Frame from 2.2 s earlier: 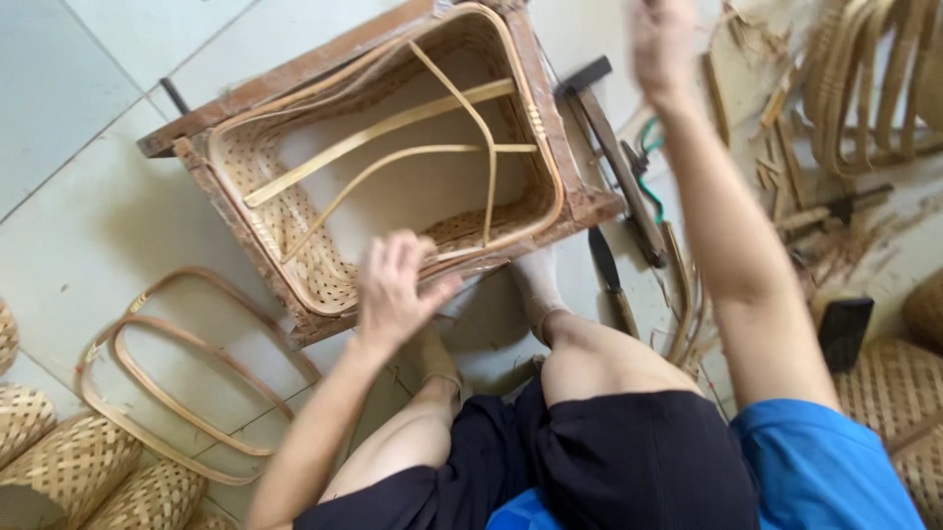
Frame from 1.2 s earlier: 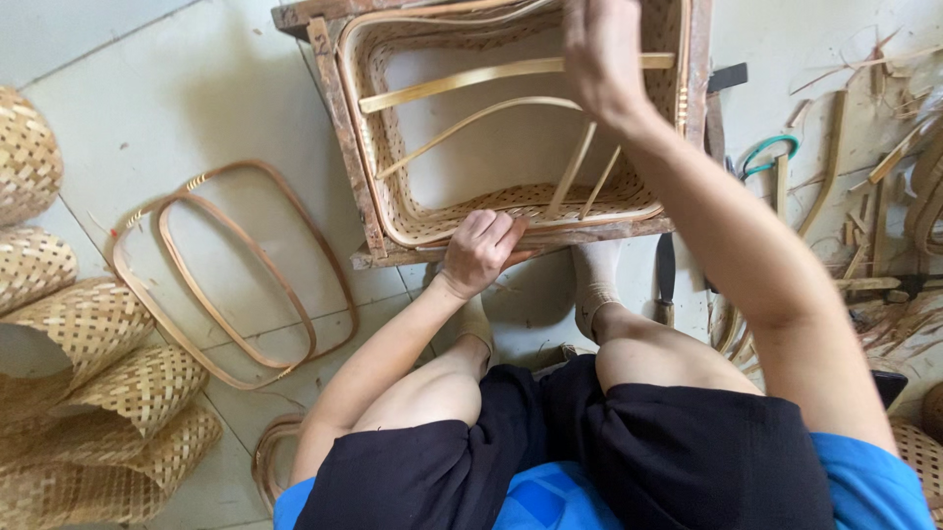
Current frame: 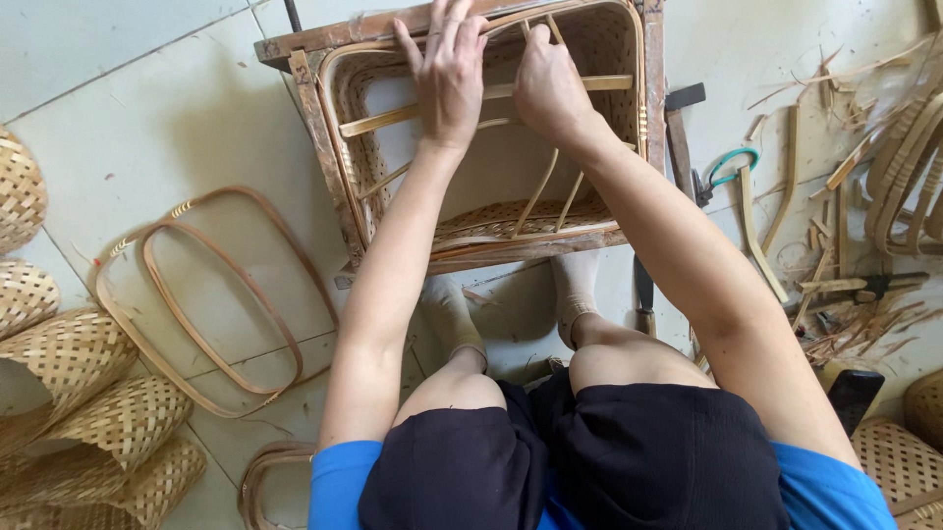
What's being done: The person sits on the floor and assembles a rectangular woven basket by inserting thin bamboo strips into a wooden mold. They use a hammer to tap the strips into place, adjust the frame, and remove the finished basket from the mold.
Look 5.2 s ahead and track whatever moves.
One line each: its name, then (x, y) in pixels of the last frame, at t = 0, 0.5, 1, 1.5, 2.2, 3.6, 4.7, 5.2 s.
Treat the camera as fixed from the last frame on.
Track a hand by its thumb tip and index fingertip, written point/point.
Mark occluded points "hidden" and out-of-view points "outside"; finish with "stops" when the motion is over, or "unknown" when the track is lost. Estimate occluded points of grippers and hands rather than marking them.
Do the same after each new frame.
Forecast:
thin bamboo strip: (548, 169) (547, 170) (538, 213) (559, 136) stops
thin bamboo strip: (790, 177) (790, 177) (790, 177) (790, 177) (790, 177) (527, 204) (523, 186) (533, 180)
left hand: (479, 35)/(481, 26) (489, 30)/(487, 13) (491, 278)/(468, 242) (493, 282)/(471, 245) (502, 278)/(483, 252) (518, 290)/(496, 263) unknown
right hand: (532, 57)/(535, 54) (529, 65)/(528, 57) (528, 108)/(517, 79) (503, 276)/(484, 245) (716, 162)/(724, 136) (510, 58)/(506, 87) (489, 78)/(487, 65) (502, 95)/(499, 67)

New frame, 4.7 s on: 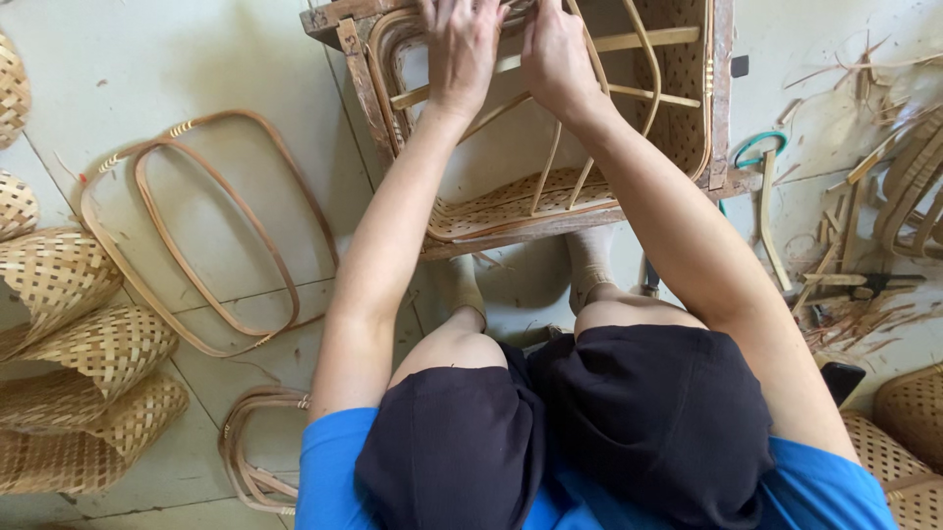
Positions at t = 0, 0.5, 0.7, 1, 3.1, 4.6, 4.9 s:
thin bamboo strip: (554, 140) (561, 137) (562, 140) (549, 161) (546, 113) stops
thin bamboo strip: (766, 224) (766, 224) (766, 224) (766, 224) (766, 224) (483, 180) (494, 169)
right hand: (534, 14)/outside (542, 37)/(542, 5) (541, 37)/(539, 8) (547, 45)/(548, 20) (788, 135)/(794, 143) (462, 46)/(467, 31) (469, 75)/(470, 43)

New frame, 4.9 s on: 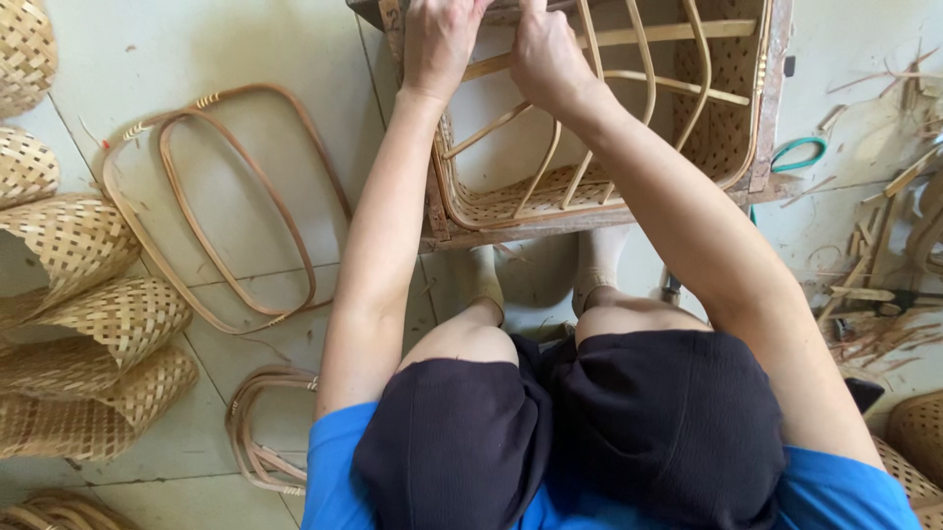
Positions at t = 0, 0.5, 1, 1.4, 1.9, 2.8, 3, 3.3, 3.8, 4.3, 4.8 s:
claw hammer: (790, 66) (790, 66) (790, 66) (790, 66) (790, 66) (927, 52) (743, 26) (630, 35) (719, 18) (871, 48) (862, 138)
thin bamboo strip: (554, 144) (558, 145) (556, 159) (546, 137) (560, 117) stops
right hand: (531, 44)/(536, 10) (532, 52)/(536, 29) (515, 32)/(520, 31) (492, 20)/(498, 9) (834, 163)/(844, 155) (849, 150)/(855, 139) (750, 134)/(756, 97) (688, 131)/(693, 67) (763, 129)/(779, 63) (845, 140)/(884, 92) (823, 229)/(870, 191)

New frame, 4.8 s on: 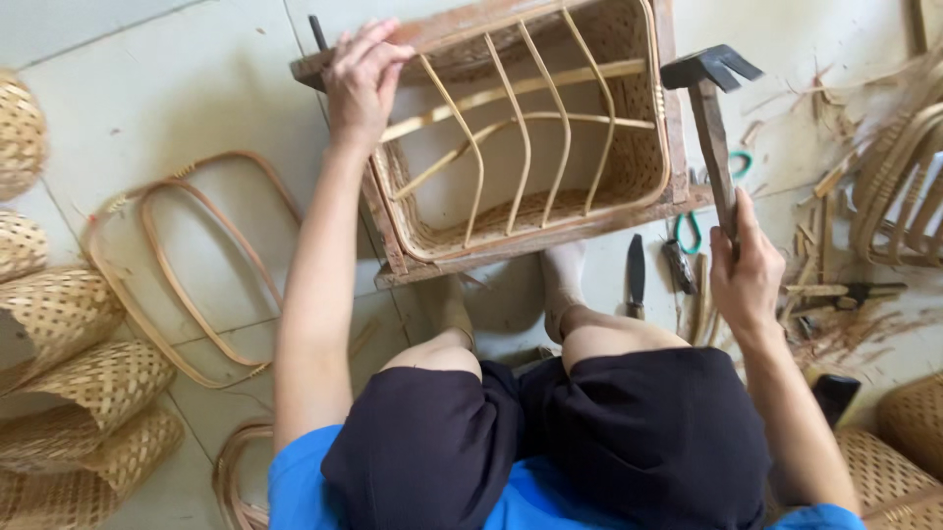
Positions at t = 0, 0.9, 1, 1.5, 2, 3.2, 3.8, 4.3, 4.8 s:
wooden mold frame: (519, 132) (519, 132) (519, 132) (519, 132) (519, 132) (520, 129) (540, 134) (553, 118) (496, 122)
rectangular woven basket: (519, 132) (519, 132) (519, 132) (519, 132) (519, 132) (520, 128) (539, 133) (541, 33) (495, 118)
claw hammer: (713, 140) (611, 291) (603, 296) (533, 282) (458, 276) (765, 37) (747, 49) stops
left hand: (402, 48)/(404, 43) (409, 247)/(386, 212) (408, 248)/(385, 213) (360, 234)/(373, 212) (344, 241)/(375, 217) (372, 183)/(361, 149) (372, 171)/(362, 131) (319, 161)/(306, 144) (324, 160)/(319, 146)
right hand: (712, 225)/(740, 186) (666, 356)/(658, 316) (656, 355)/(646, 317) (612, 320)/(590, 280) (545, 278)/(510, 253) (749, 110)/(768, 93) (708, 86)/(692, 86) (717, 106)/(716, 90) (660, 140)/(658, 124)

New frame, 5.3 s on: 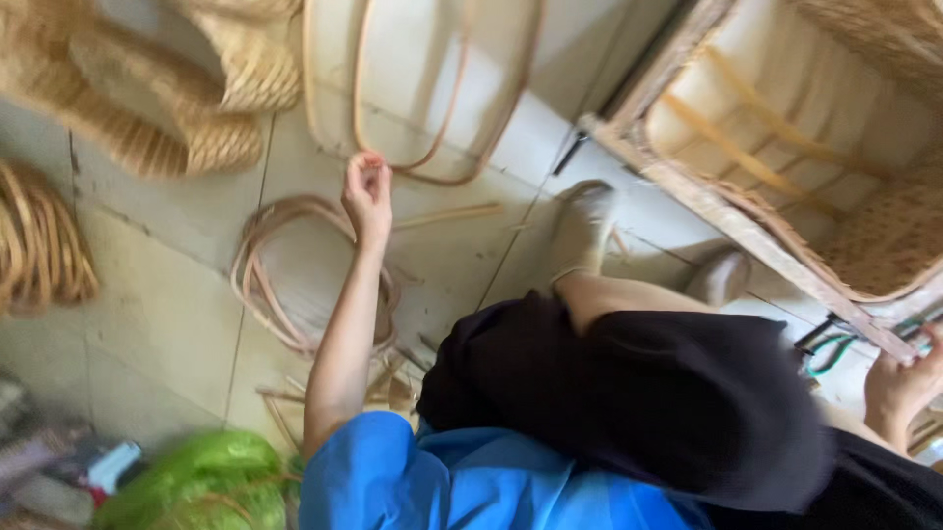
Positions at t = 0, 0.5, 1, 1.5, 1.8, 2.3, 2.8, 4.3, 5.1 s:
claw hammer: outside outside outside outside (779, 174) (767, 181) (755, 169) (885, 92) outside
flat bamboo stick: (446, 215) (503, 157) (638, 18) (696, 92) (679, 101) (668, 114) (657, 126) hidden (478, 176)
left hand: (387, 165)/(380, 154) (430, 216)/(426, 209) (606, 27)/(609, 22) (668, 108)/(676, 85) (651, 110)/(669, 91) (656, 105)/(665, 83) (643, 136)/(650, 121) (658, 25)/(676, 19) (449, 157)/(430, 174)

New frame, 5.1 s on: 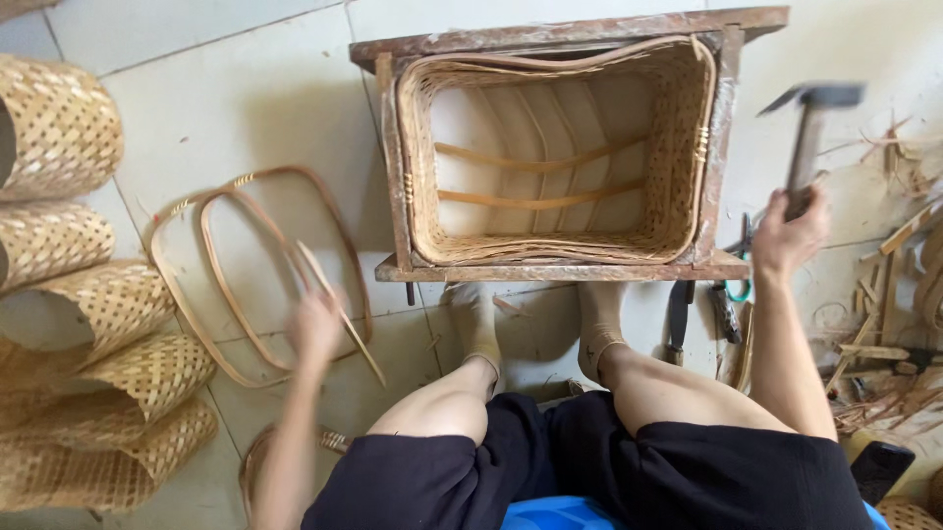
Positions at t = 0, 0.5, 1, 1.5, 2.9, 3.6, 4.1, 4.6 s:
wooden mold frame: (557, 152) (557, 152) (567, 103) (539, 103) (574, 151) (570, 147) (563, 143) (563, 147)
rectangular woven basket: (554, 152) (554, 152) (568, 144) (536, 88) (578, 147) (571, 145) (562, 141) (562, 145)
claw hammer: (804, 147) (767, 205) stops
flat bamboo stick: (342, 314) (405, 336) (405, 336) (405, 336) hidden hidden hidden hidden
left hand: (336, 293)/(333, 312) (381, 186)/(377, 153) (380, 172)/(369, 146) (357, 178)/(350, 167) (485, 267)/(510, 247) (445, 271)/(443, 250) (433, 273)/(436, 247) (434, 274)/(435, 248)
right hand: (780, 197)/(795, 193) (721, 149)/(725, 134) (726, 135)/(736, 102) (704, 148)/(714, 116) (746, 221)/(713, 213) (761, 229)/(733, 210) stops

